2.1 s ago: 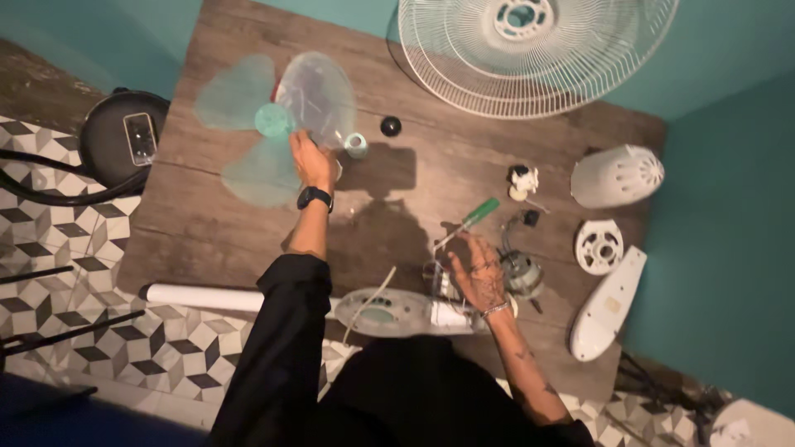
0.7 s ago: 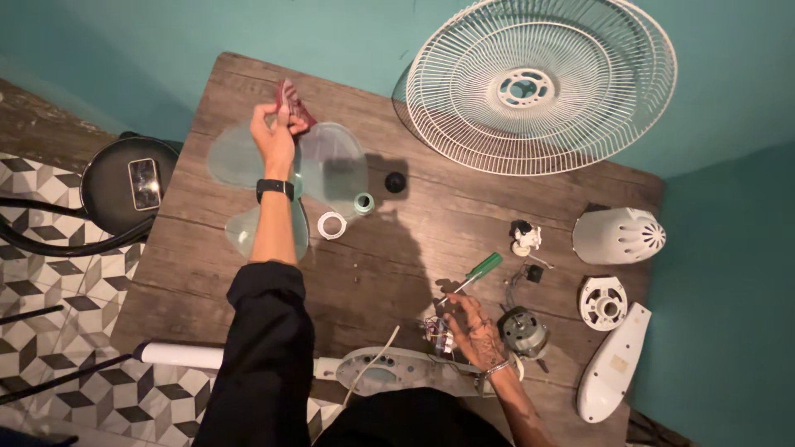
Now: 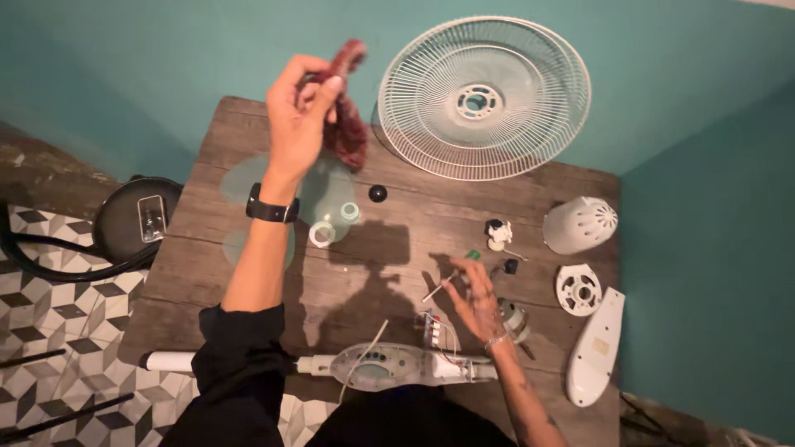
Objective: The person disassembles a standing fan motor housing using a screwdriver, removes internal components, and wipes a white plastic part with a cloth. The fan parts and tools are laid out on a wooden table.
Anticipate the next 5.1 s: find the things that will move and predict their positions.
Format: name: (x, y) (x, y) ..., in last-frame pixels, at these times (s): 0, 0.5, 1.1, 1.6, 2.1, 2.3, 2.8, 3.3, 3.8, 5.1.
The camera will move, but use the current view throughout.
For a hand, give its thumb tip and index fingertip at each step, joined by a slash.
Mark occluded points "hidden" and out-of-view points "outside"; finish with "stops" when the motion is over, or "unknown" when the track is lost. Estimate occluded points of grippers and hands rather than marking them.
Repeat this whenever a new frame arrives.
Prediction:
red striped cloth: (343, 112) (468, 297) (571, 342) outside outside outside outside outside outside outside
left hand: (336, 82)/(332, 75) (494, 223)/(501, 214) (479, 282)/(489, 272) (551, 442)/(554, 400) outside outside outside outside outside outside/(545, 442)
right hand: (445, 284)/(453, 261) (473, 262)/(485, 223) (647, 333)/(611, 313) (706, 446)/(651, 407) outside outside outside outside outside outside

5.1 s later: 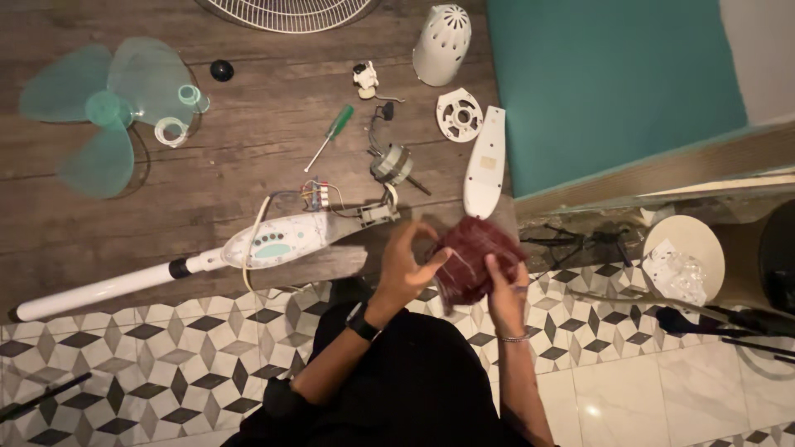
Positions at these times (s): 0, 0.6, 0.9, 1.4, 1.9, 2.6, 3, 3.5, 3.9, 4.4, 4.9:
red striped cloth: (476, 260) (424, 217) (435, 215) (434, 125) (425, 131) (440, 151) (445, 148) (419, 105) (397, 155) (428, 182) (456, 184)
small white plastic gearbox with black knob: (365, 79) (365, 79) (365, 79) (365, 79) (367, 63) (351, 31) (353, 58) (384, 119) (373, 135) (406, 146) (429, 170)
left hand: (449, 249)/(434, 228) (433, 213)/(429, 207) (405, 178)/(404, 173) (355, 60)/(341, 32) (368, 66)/(356, 38) (351, 37)/(342, 5) (356, 65)/(345, 33) (377, 122)/(375, 90) (370, 148)/(367, 110) (397, 143)/(410, 124) (420, 158)/(440, 152)
right hand: (488, 258)/(495, 243) (400, 242)/(429, 182) (433, 211)/(438, 191) (436, 139)/(436, 102) (431, 137)/(434, 106) (444, 148)/(468, 128) (451, 136)/(478, 124) (404, 114)/(428, 63) (382, 171)/(402, 140) (421, 180)/(434, 157) (438, 195)/(463, 167)

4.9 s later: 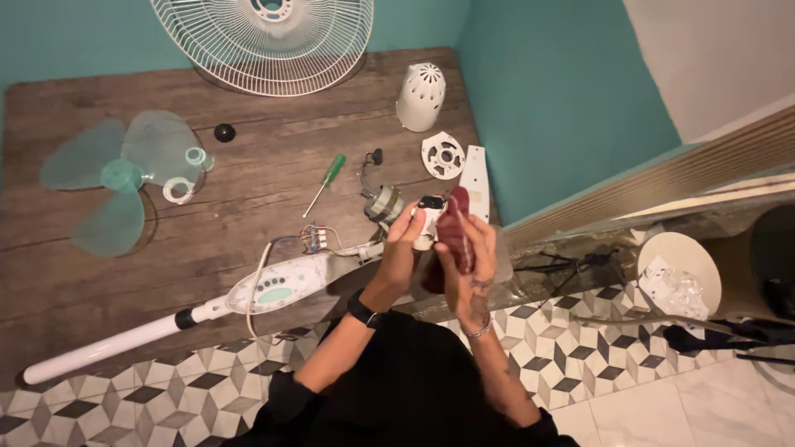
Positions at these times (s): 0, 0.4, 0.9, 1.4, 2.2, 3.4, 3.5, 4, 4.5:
red striped cloth: (455, 233) (486, 240) (471, 252) (461, 217) (461, 224) (496, 218) (493, 219) (468, 254) (465, 248)
small white plastic gearbox with black knob: (429, 220) (437, 223) (440, 226) (433, 236) (429, 232) (425, 235) (434, 239) (434, 256) (427, 234)
left hand: (419, 211)/(437, 204) (425, 214)/(444, 204) (436, 225)/(442, 204) (447, 238)/(441, 210) (443, 245)/(437, 214) (436, 246)/(428, 217) (442, 251)/(438, 222) (440, 267)/(444, 236) (436, 245)/(429, 215)
right hand: (439, 245)/(460, 217) (497, 240)/(507, 217) (470, 247)/(478, 231) (453, 240)/(459, 206) (457, 244)/(458, 214) (495, 223)/(514, 204) (494, 227)/(507, 209) (481, 241)/(465, 228) (460, 256)/(478, 214)

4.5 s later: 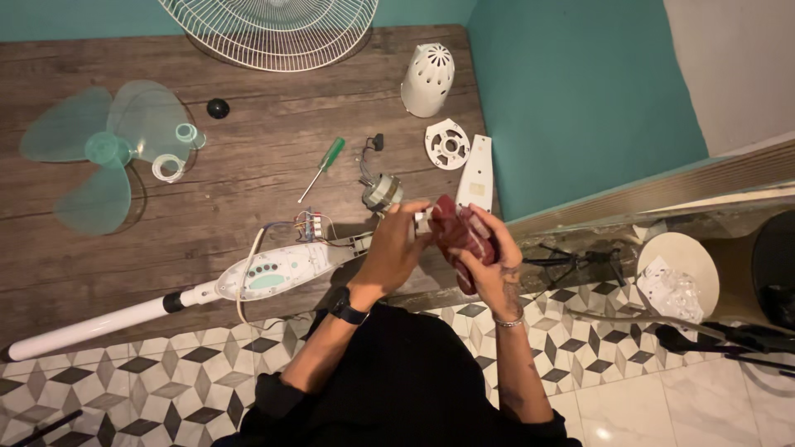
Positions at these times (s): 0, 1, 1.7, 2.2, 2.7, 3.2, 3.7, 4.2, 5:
red striped cloth: (462, 238) (478, 233) (485, 250) (487, 242) (485, 240) (468, 233) (460, 240) stops
small white plastic gearbox with black knob: (424, 223) (442, 231) (447, 241) (452, 243) (447, 241) (437, 241) (425, 239) (430, 237) (425, 242)
left hand: (432, 235)/(426, 204) (448, 240)/(440, 211) (454, 248)/(449, 226) (458, 253)/(452, 228) (454, 250)/(447, 223) (449, 251)/(438, 209) (443, 246)/(425, 200) (443, 243)/(439, 210) (445, 245)/(436, 207)
right hand: (457, 247)/(476, 205) (471, 231)/(492, 205) (476, 250)/(498, 220) (477, 245)/(500, 216) (471, 244)/(494, 214) (471, 251)/(477, 216) (454, 256)/(464, 222) stops

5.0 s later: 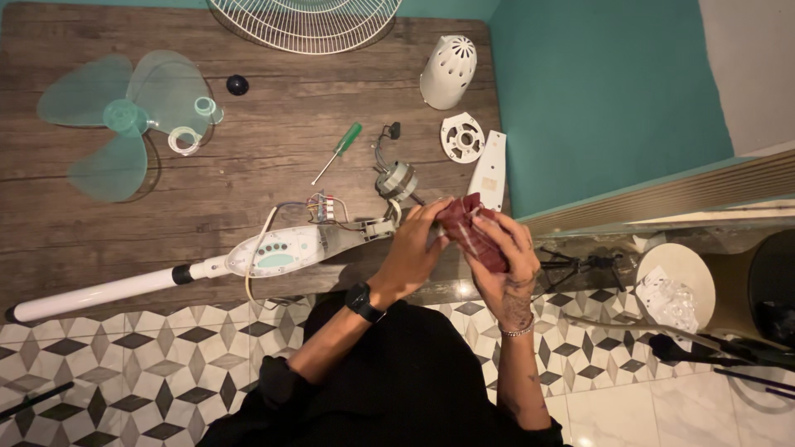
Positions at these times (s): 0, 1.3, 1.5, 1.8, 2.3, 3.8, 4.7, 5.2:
red striped cloth: (473, 231) (477, 240) (488, 233) (482, 233) (486, 235) (478, 228) (480, 206) (473, 200)
small white plastic gearbox with black knob: (435, 233) (450, 203) (450, 210) (442, 211) (446, 212) (436, 204) (441, 186) (439, 174)
left hand: (454, 238)/(449, 199) (449, 223)/(446, 186) (456, 231)/(447, 194) (451, 233)/(439, 194) (454, 236)/(444, 196) (439, 221)/(431, 189) (440, 201)/(439, 166) (434, 191)/(440, 155)
right hand: (467, 249)/(483, 215) (462, 252)/(488, 228) (473, 242)/(501, 219) (468, 241)/(493, 218) (470, 243)/(494, 219) (461, 230)/(487, 209) (466, 206)/(490, 184) (458, 207)/(482, 184)

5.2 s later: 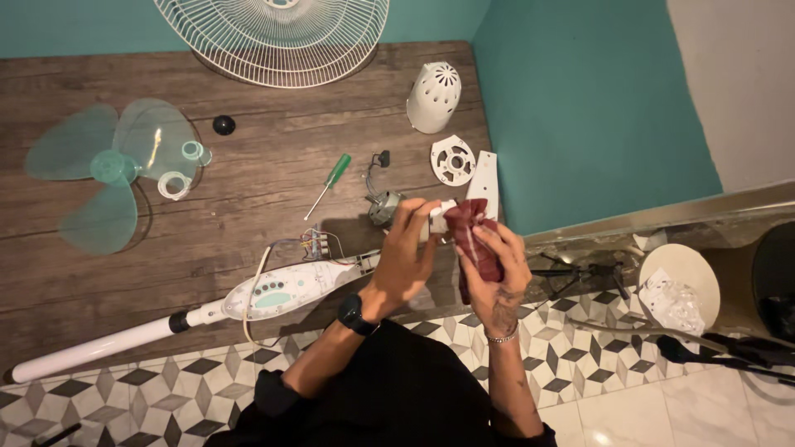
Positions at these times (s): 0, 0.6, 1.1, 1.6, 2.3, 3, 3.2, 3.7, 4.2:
red striped cloth: (475, 241) (484, 234) (486, 230) (478, 235) (480, 237) (475, 257) (474, 259) (486, 255) (492, 229)
small white plastic gearbox with black knob: (439, 219) (449, 239) (451, 234) (441, 225) (442, 231) (445, 214) (444, 216) (444, 222) (453, 246)
left hand: (435, 235)/(438, 201) (445, 248)/(446, 219) (445, 245)/(448, 213) (442, 237)/(443, 203) (441, 241)/(443, 209) (449, 229)/(438, 192) (447, 233)/(438, 196) (448, 236)/(439, 200) (454, 261)/(439, 196)
right hand: (460, 248)/(482, 226) (471, 245)/(489, 221) (472, 242)/(489, 218) (464, 247)/(483, 226) (469, 244)/(488, 224) (463, 262)/(486, 245) (461, 265)/(481, 249) (474, 258)/(497, 240) (485, 249)/(499, 218)

